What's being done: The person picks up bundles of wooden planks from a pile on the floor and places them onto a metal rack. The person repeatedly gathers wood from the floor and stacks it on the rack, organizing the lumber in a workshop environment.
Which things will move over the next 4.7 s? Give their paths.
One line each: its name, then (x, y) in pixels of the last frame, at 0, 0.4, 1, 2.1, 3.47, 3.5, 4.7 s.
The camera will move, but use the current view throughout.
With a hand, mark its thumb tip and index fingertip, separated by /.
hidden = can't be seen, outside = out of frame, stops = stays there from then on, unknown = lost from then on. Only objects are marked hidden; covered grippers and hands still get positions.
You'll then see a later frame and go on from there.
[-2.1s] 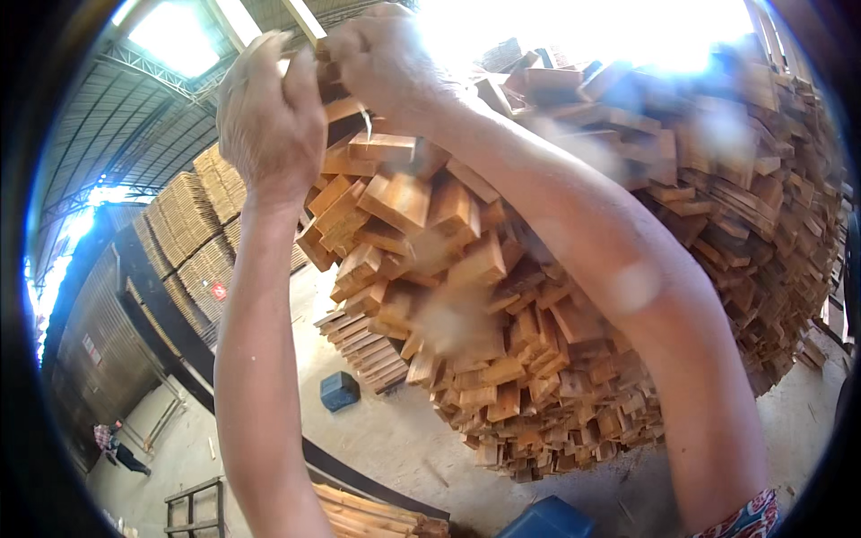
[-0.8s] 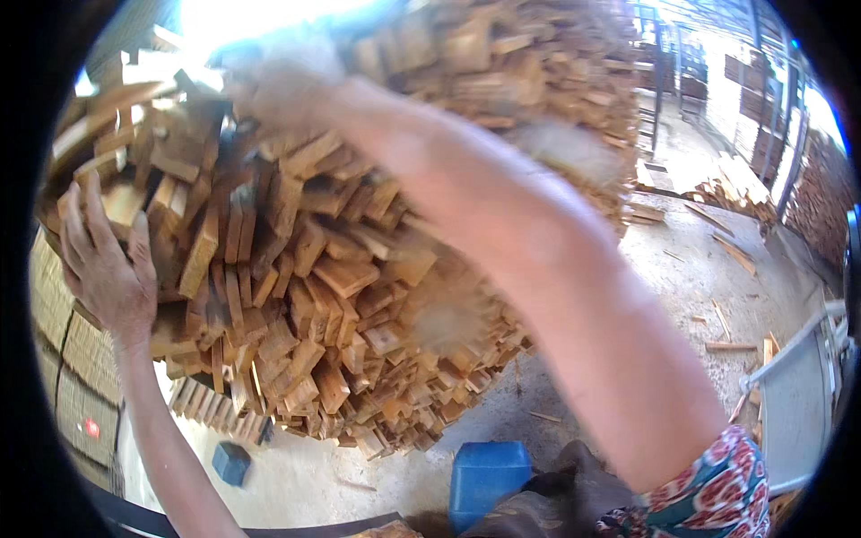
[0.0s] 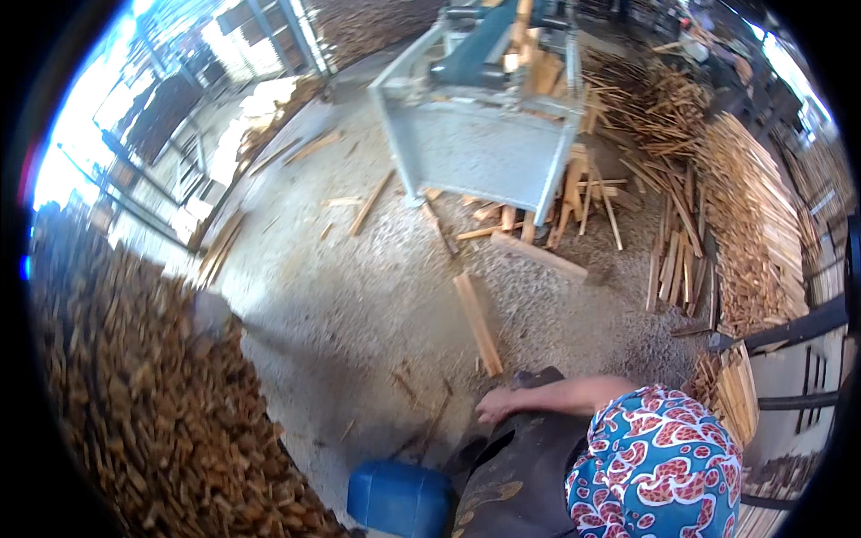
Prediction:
long orange-brown plank: (522, 24) (522, 24) (522, 24) (521, 17) (619, 108) (616, 105) hidden
left hand: (435, 484)/(405, 470) (520, 406)/(507, 388) (553, 332)/(540, 328) (569, 112)/(549, 97) (561, 107)/(547, 96) (562, 106)/(547, 96) (536, 93)/(529, 102)
right hand: (482, 424)/(484, 418) (557, 400)/(545, 398) (603, 320)/(601, 321) (511, 45)/(512, 48) (645, 137)/(640, 139) (637, 133)/(632, 135) (555, 84)/(551, 90)

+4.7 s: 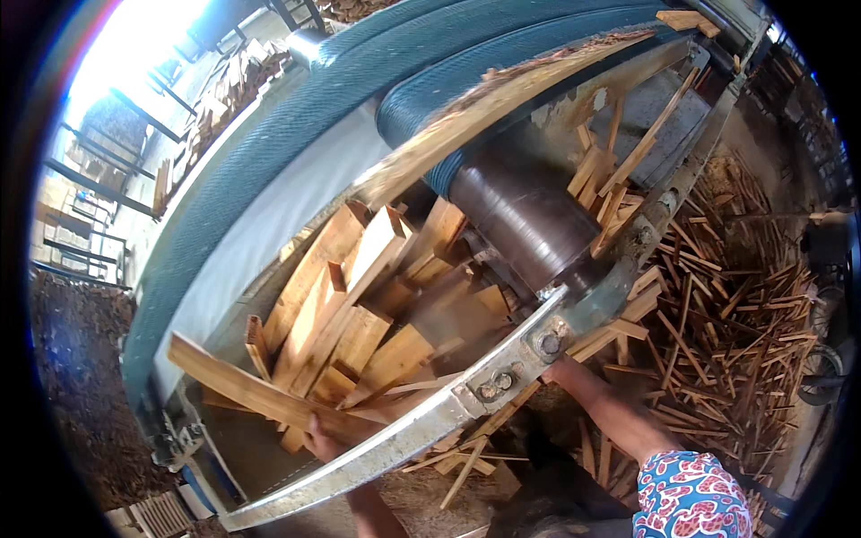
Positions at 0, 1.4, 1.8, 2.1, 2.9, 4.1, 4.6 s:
thin wooden slat: (269, 398) (276, 352) (282, 416) (360, 416) (298, 395) (298, 395) hidden
bunch of broad wooden planks: hidden hidden (348, 361) (348, 361) (383, 299) (434, 445) (423, 464)
left hand: (310, 420)/(311, 410) (358, 447)/(354, 437) (390, 469)/(388, 459) (420, 477)/(413, 470) (337, 333)/(317, 319) (456, 447)/(440, 431) (480, 456)/(471, 440)
right hand: (510, 323)/(495, 326) (521, 347)/(498, 343) (552, 401)/(526, 400) (543, 439)/(534, 441) (475, 241)/(459, 243) (538, 420)/(525, 413) (549, 439)/(541, 440)

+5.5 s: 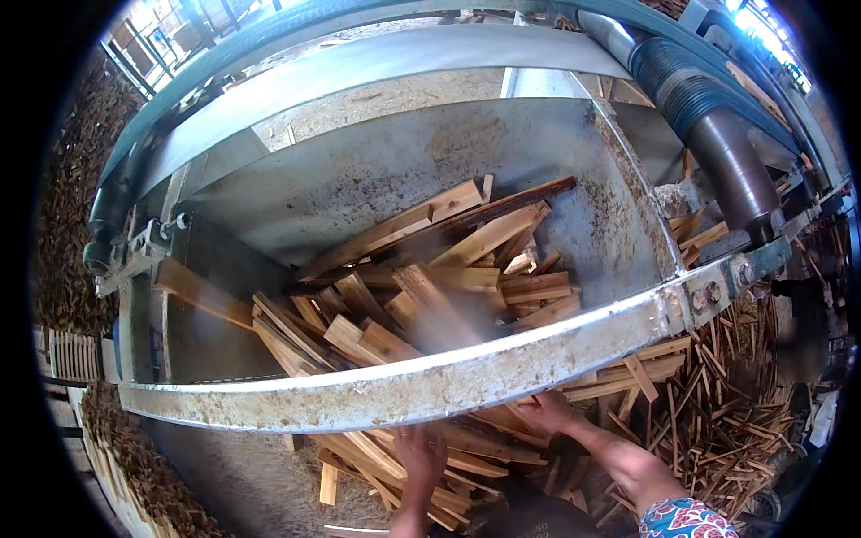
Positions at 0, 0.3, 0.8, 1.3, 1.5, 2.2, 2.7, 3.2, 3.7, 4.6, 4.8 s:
flat light-brown plank: (457, 330) (489, 357) (453, 341) (453, 341) (453, 341) (453, 341) (453, 341) (453, 341) (453, 341) (453, 341) hidden
narrow bark-edged wood strip: hidden hidden hidden (430, 417) (487, 469) hidden hidden hidden hidden hidden hidden
bundle of tan wooden planks: hidden hidden (408, 439) (413, 454) (402, 452) (419, 421) (417, 423) (411, 428) (414, 428) (458, 475) (468, 518)
left hand: (437, 436)/(425, 417) (431, 452)/(415, 437) (411, 464)/(410, 458) (402, 503)/(391, 492) (396, 508)/(383, 497) (455, 461)/(432, 460) (455, 471)/(441, 459) (443, 488)/(421, 473) (434, 483)/(436, 462) outside/(493, 533) outside
right hand: (518, 408)/(524, 393) (557, 435)/(562, 422) (473, 475)/(465, 460) (489, 483)/(500, 475) (530, 536)/(536, 527) (512, 409)/(523, 387) (507, 445)/(509, 419) (475, 492)/(480, 456) (479, 448)/(486, 413) outside/(512, 493) outside

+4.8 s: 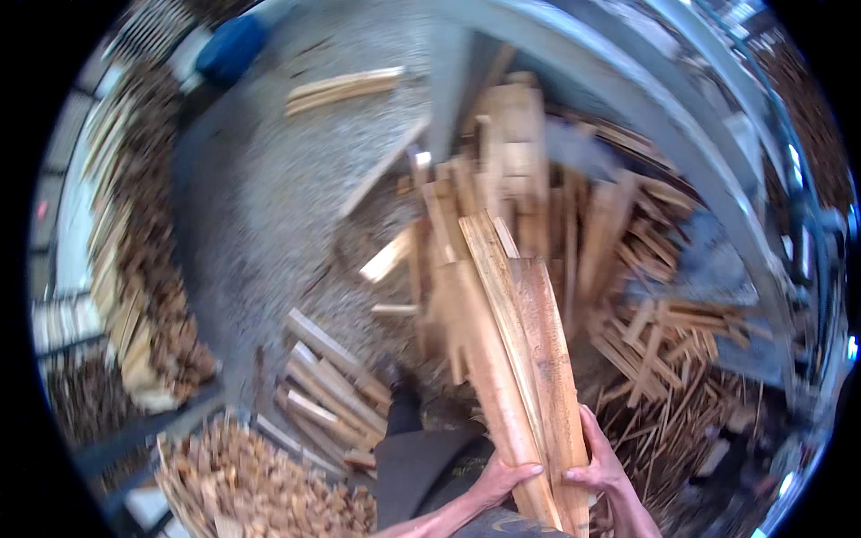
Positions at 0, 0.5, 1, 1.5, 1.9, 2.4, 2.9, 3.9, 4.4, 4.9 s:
bundle of tan wooden planks: (522, 370) (399, 398) (360, 345) (324, 342) (162, 317) (142, 360) (142, 360) hidden hidden hidden
left hand: (541, 465)/(535, 435) (370, 414)/(390, 406) (346, 362)/(367, 358) (320, 381)/(328, 371) (164, 371)/(176, 354) (140, 356)/(143, 366) (269, 404)/(272, 400) (303, 461)/(302, 456) (318, 360)/(314, 354) (447, 309)/(428, 295)
right hand: (562, 474)/(570, 406) (373, 416)/(376, 374) (342, 342)/(365, 331) (321, 369)/(332, 333) (153, 353)/(139, 314) (158, 331)/(153, 319) (382, 354)/(394, 347) (482, 380)/(481, 374) (485, 389)/(491, 381) (485, 338)/(502, 336)

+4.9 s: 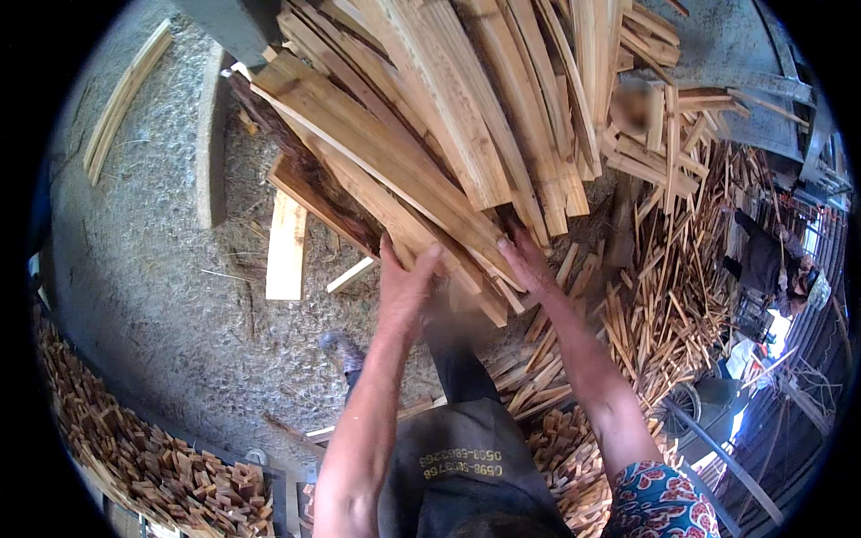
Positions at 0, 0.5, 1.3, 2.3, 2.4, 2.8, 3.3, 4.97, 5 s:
bundle of pale wooden planks: (390, 182) (394, 192) (370, 256) outside (309, 519) (295, 435) (286, 439) hidden hidden
left hand: (428, 246)/(384, 234) (419, 300)/(394, 292) (373, 324)/(424, 297) outside/(380, 533) outside/(360, 506) (330, 479)/(380, 459) (278, 442)/(309, 420) (278, 513)/(274, 504) (273, 510)/(269, 501)
right hand: (497, 239)/(509, 217) (483, 240)/(483, 230) (435, 366)/(439, 273) outside/(422, 528) outside/(390, 505) (315, 436)/(336, 408) (291, 427)/(311, 427) (268, 515)/(263, 499) (267, 501)/(261, 482)

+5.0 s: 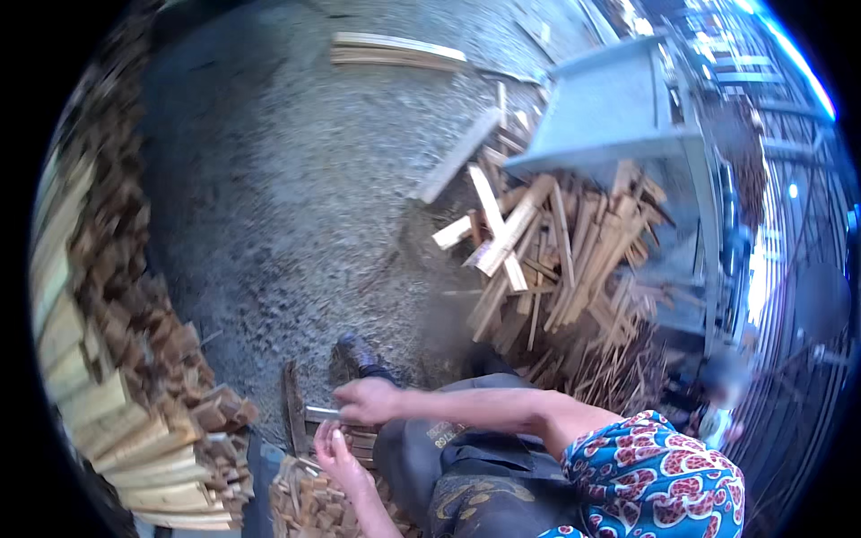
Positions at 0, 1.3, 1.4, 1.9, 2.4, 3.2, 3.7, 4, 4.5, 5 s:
small bundle of pale planks: hidden (498, 254) (489, 258) (509, 290) (378, 290) hidden hidden hidden hidden hidden
thin whitish wood strip: hidden (564, 242) (564, 242) (564, 242) (564, 242) (564, 242) (564, 242) (564, 242) (564, 242) (551, 282)
left hand: (335, 433)/(325, 424) (501, 311)/(481, 303) (488, 315)/(467, 305) (521, 349)/(503, 341) (473, 385)/(444, 375) (245, 470)/(234, 469) (440, 322)/(436, 302) (569, 289)/(557, 279) (575, 274)/(562, 267) (557, 300)/(552, 303)
right hand: (345, 417)/(339, 399) (492, 327)/(491, 327) (485, 321)/(485, 323) (517, 344)/(504, 348) (472, 385)/(451, 359) (319, 415)/(307, 395) (532, 327)/(530, 320) (587, 291)/(591, 284) (585, 282)/(587, 277) (586, 374)/(589, 373)

